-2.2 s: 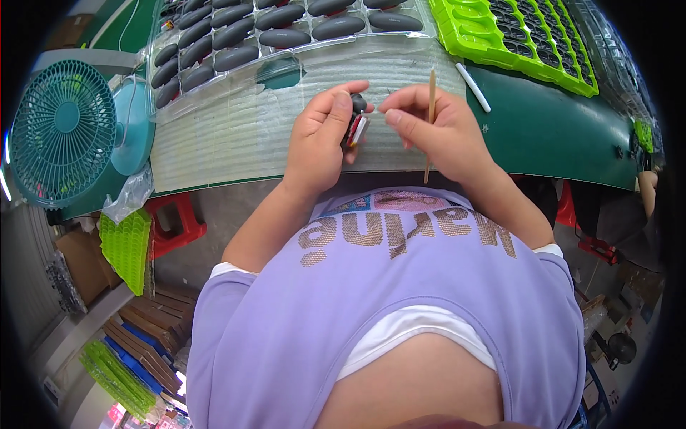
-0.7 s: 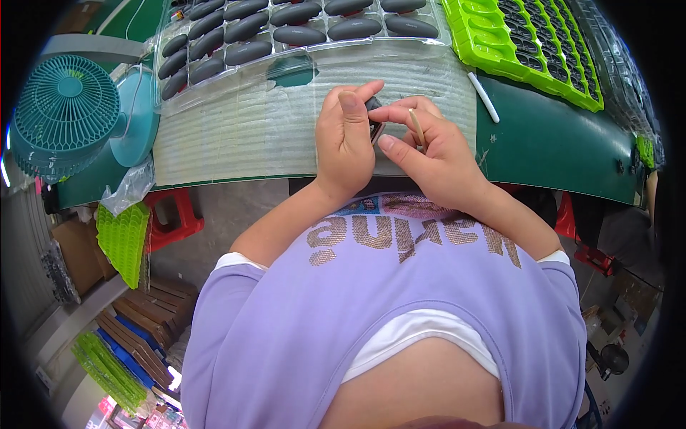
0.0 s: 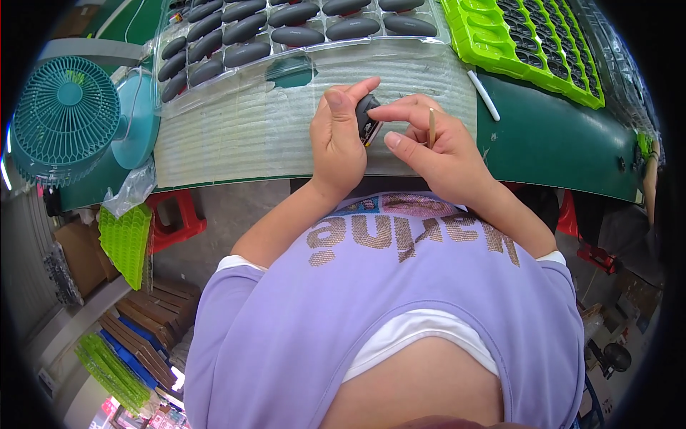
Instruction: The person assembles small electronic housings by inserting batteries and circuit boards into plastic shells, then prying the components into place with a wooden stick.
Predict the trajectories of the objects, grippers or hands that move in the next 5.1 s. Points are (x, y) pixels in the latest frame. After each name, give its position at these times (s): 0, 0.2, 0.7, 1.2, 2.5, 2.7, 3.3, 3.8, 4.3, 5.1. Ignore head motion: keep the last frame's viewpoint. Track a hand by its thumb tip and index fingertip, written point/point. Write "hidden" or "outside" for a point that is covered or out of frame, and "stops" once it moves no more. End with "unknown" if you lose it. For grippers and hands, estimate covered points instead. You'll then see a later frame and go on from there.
dark gray earbud case with battery: (368, 117) (368, 117) (377, 125) (398, 109) (181, 24) (183, 25) (175, 27) stops
dark gray earbud case with battery: (174, 47) (174, 47) (174, 47) (174, 47) hidden hidden (185, 41) (321, 42) (403, 101) (402, 92)
thin wooden stick: (432, 131) (432, 129) (428, 128) (453, 129) (465, 141) (467, 143) (460, 144) (435, 128) (450, 118) (457, 129)
left hand: (335, 91)/(376, 84) (340, 88)/(372, 83) (340, 80)/(374, 91) (382, 111)/(393, 98) (179, 32)/(184, 20) (171, 33)/(178, 23) (182, 52)/(183, 36) (299, 34)/(298, 19) (383, 95)/(381, 86) (380, 94)/(377, 79)
right hand: (393, 139)/(375, 118) (393, 138)/(379, 111) (381, 130)/(381, 109) (416, 116)/(407, 93) (427, 121)/(420, 113) (429, 122)/(422, 116) (421, 127)/(414, 123) (393, 99)/(384, 83) (405, 102)/(396, 79) (410, 122)/(399, 73)

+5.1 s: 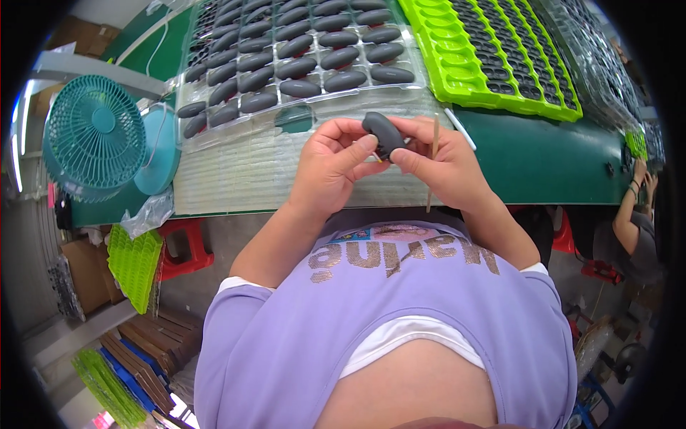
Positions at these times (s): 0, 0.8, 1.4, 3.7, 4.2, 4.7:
dark gray earbud case with battery: (384, 136) (193, 77) (199, 85) stops
dark gray oval case lid: (501, 89) (501, 89) (501, 89) (516, 90) (518, 83) (490, 82)
thin wooden stick: (433, 163) (460, 173) (461, 175) (468, 168) (483, 167) (478, 158)
left hand: (368, 139)/(366, 127) (198, 85)/(193, 68) (194, 100)/(194, 94) (480, 88)/(479, 82) (479, 82)/(474, 77) (467, 97)/(459, 99)
right hand: (393, 161)/(384, 120) (441, 141)/(432, 139) (441, 143)/(434, 143) (441, 146)/(446, 156) (471, 130)/(468, 144) (485, 94)/(471, 86)

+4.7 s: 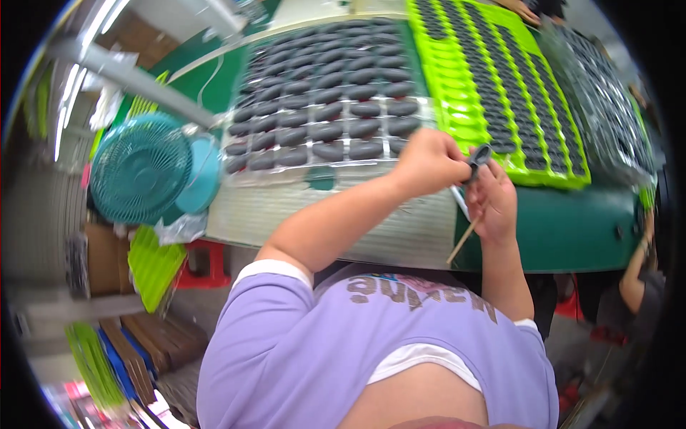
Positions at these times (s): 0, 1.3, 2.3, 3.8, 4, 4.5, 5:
dark earbud case insert with battery: hidden (394, 149) (410, 182) (414, 170) (415, 179) (412, 176) (417, 180)
dark gray oval case lid: (478, 160) (452, 154) (429, 164) (438, 162) (433, 164) (426, 169) (422, 169)
thin wooden stick: (472, 226) (458, 212) (452, 198) (458, 198) (456, 198) (452, 199) (450, 200)
left hand: (465, 169)/(459, 170) (361, 144)/(373, 133) (403, 186)/(402, 168) (401, 161)/(409, 148) (406, 169)/(411, 152) (405, 166)/(404, 155) (408, 169)/(402, 161)
right hand: (482, 165)/(471, 157) (453, 150)/(432, 145) (435, 166)/(421, 160) (447, 167)/(429, 154) (442, 168)/(427, 156) (430, 176)/(424, 158) (425, 179)/(422, 161)

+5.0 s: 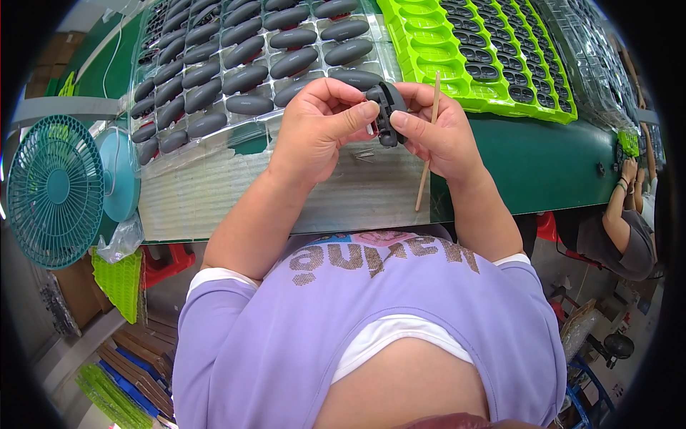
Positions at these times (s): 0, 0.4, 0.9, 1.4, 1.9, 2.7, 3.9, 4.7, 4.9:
dark earbud case insert with battery: (382, 118) (381, 117) (381, 122) (373, 118) (321, 165) (326, 172) stops
dark gray oval case lid: (394, 109) (394, 109) (391, 118) (383, 113) (327, 171) (332, 179) (332, 184) stops
thin wooden stick: (429, 142) (428, 141) (426, 146) (416, 150) (398, 141) (391, 157) (391, 188) (403, 192) (418, 174)
left hand: (369, 106)/(358, 95) (369, 107)/(357, 94) (376, 115)/(364, 101) (375, 137)/(376, 87) (328, 188)/(324, 146) (339, 193)/(332, 160) (336, 195)/(334, 163) stops
right hand: (394, 117)/(385, 92) (392, 116)/(383, 92) (385, 125)/(379, 103) (372, 118)/(368, 105) (381, 142)/(377, 133) (377, 163)/(373, 158) (356, 177)/(360, 169) (360, 176)/(367, 176) (385, 164)/(390, 169)

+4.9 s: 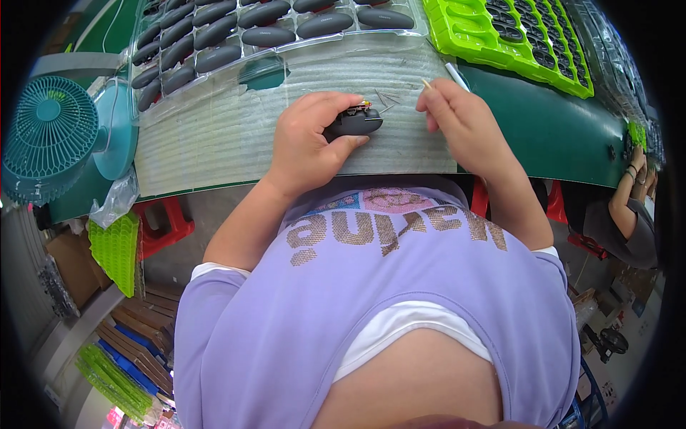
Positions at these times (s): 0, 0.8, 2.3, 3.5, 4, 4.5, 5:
dark earbud case insert with battery: (353, 115) (353, 116) (354, 119) (351, 123) (349, 127) (349, 126) (339, 118)
dark gray oval case lid: (357, 124) (357, 125) (357, 128) (356, 132) (353, 135) (353, 135) (343, 129)
thin wooden stick: (448, 118) (446, 123) (434, 127) (474, 140) (467, 136) (467, 136) (487, 117)
white-handled metal pick tool: (459, 79) (459, 79) (459, 79) (432, 135) (421, 136) (420, 137) (450, 89)
left hand: (359, 138)/(360, 104) (359, 139)/(359, 104) (358, 138)/(363, 104) (353, 144)/(358, 111) (349, 147)/(356, 114) (347, 148)/(356, 113) (347, 142)/(334, 102)
right hand: (414, 105)/(417, 112) (393, 125)/(409, 126) (382, 126)/(393, 128) (430, 136)/(428, 125) (411, 140)/(411, 128) (412, 142)/(412, 129) (446, 90)/(448, 77)

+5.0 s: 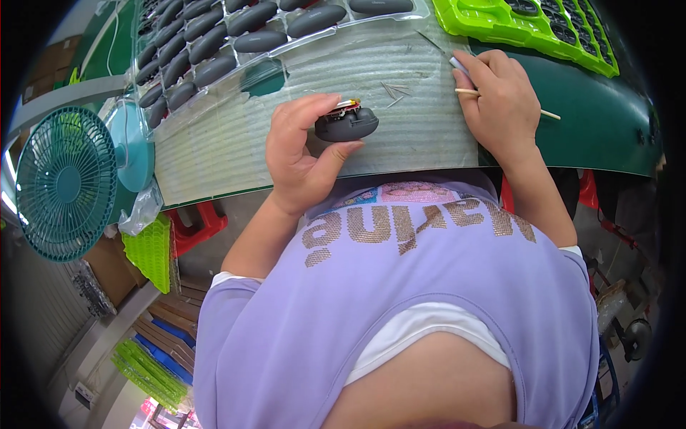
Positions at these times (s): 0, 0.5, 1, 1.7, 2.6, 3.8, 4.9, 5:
dark earbud case insert with battery: (344, 117) (361, 124) (354, 125) (358, 114) (357, 113) (353, 119) (358, 122) (359, 123)
dark gray oval case lid: (349, 128) (375, 123) (364, 129) (370, 113) (366, 115) (363, 121) stops
thin wooden stick: (508, 102) (451, 127) (452, 122) (464, 157) (450, 126) stops
white-handled metal pick tool: (463, 73) (484, 69) stops
left hand: (357, 140)/(336, 102) (377, 135)/(359, 99) (312, 80)/(383, 89) (329, 78)/(384, 72) (330, 78)/(371, 76) (330, 81)/(367, 82) (336, 85)/(371, 86) (337, 86)/(373, 87)
right hand: (460, 74)/(460, 59) (381, 135)/(384, 103) (379, 131)/(382, 103) (406, 136)/(392, 122) (388, 130)/(383, 115) (385, 137)/(382, 123) (383, 139)/(384, 129) (382, 139)/(383, 128)

